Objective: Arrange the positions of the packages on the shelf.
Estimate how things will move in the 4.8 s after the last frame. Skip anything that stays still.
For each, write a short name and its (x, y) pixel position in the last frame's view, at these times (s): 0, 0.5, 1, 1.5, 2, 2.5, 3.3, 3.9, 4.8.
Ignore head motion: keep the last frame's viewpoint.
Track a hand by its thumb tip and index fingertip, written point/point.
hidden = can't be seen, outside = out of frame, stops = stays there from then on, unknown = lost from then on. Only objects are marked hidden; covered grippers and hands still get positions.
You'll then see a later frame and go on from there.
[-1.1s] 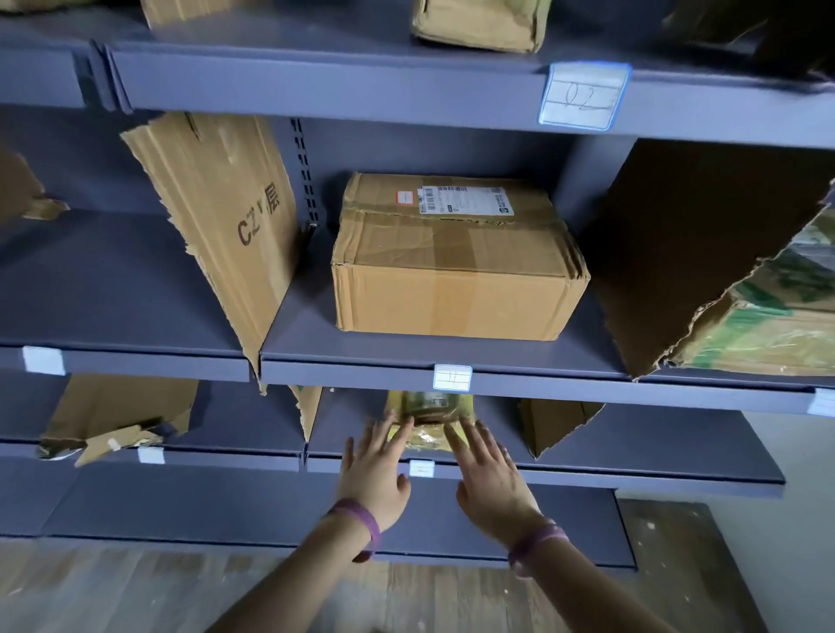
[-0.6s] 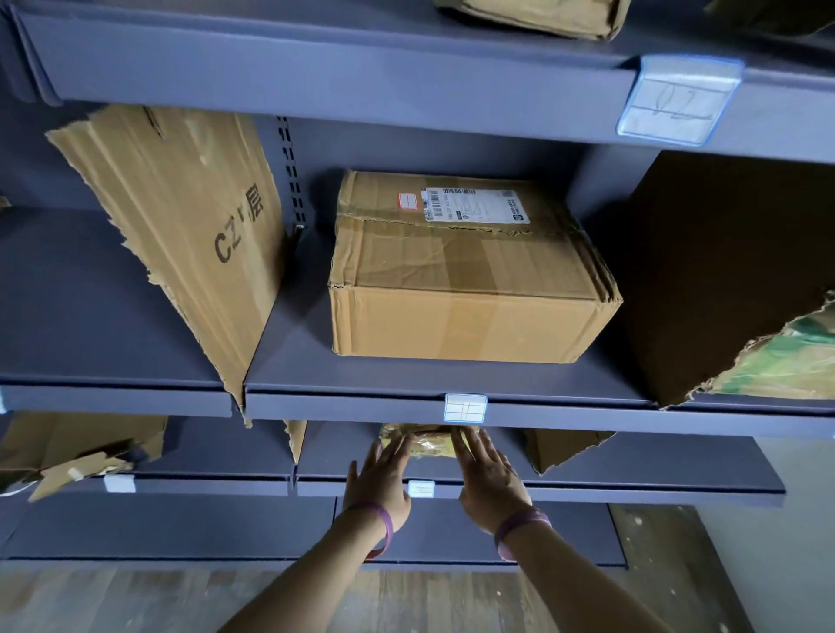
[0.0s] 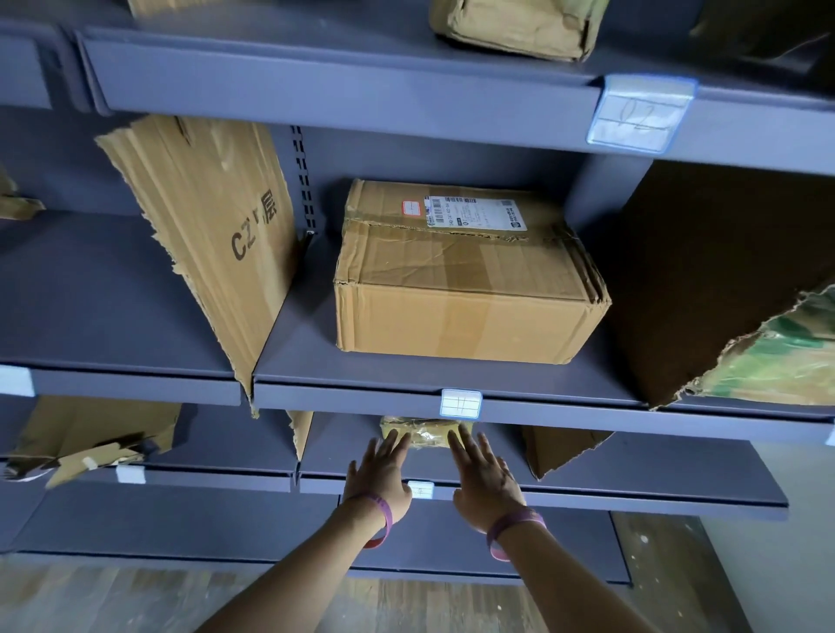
small brown carton with yellow-green tape: (517, 26) (517, 26) (517, 26) (517, 26) outside outside outside stops
flat cardboard box with green print: (776, 359) (776, 359) (776, 359) (776, 359) (776, 359) (776, 359) (776, 359) outside outside
left hand: (402, 478)/(408, 424) (472, 509)/(479, 427) (602, 359)/(653, 153) (531, 167)/outside (496, 151)/outside (504, 168)/outside outside outside (784, 366)/outside
right hand: (464, 480)/(452, 426) (521, 528)/(508, 438) (705, 407)/(737, 221) (620, 200)/outside (535, 147)/outside (552, 150)/outside outside outside outside

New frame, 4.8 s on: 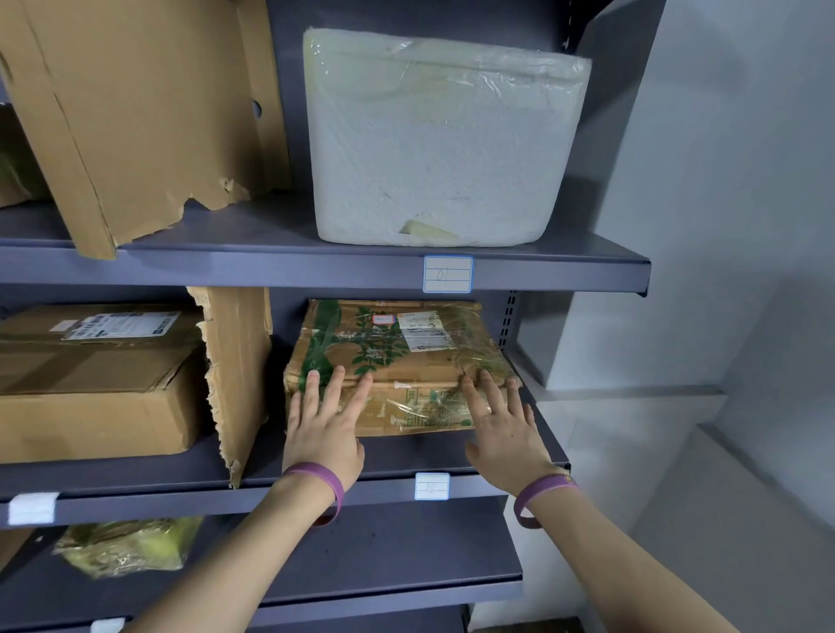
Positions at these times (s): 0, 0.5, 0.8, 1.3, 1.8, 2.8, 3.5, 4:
flat cardboard box with green print: (398, 365) (403, 384) (403, 384) (403, 384) (403, 384) (403, 384) (397, 368) (402, 374)
left hand: (353, 430)/(365, 365) (389, 414)/(399, 340) (382, 319)/(392, 225) (359, 278)/(367, 176) (384, 294)/(362, 172) (368, 305)/(359, 204) (331, 421)/(331, 355) (346, 431)/(340, 371)
right hand: (472, 439)/(467, 375) (453, 415)/(436, 352) (485, 324)/(474, 253) (536, 274)/(497, 185) (519, 275)/(481, 190) (501, 308)/(460, 226) (493, 423)/(474, 362) (495, 426)/(482, 371)

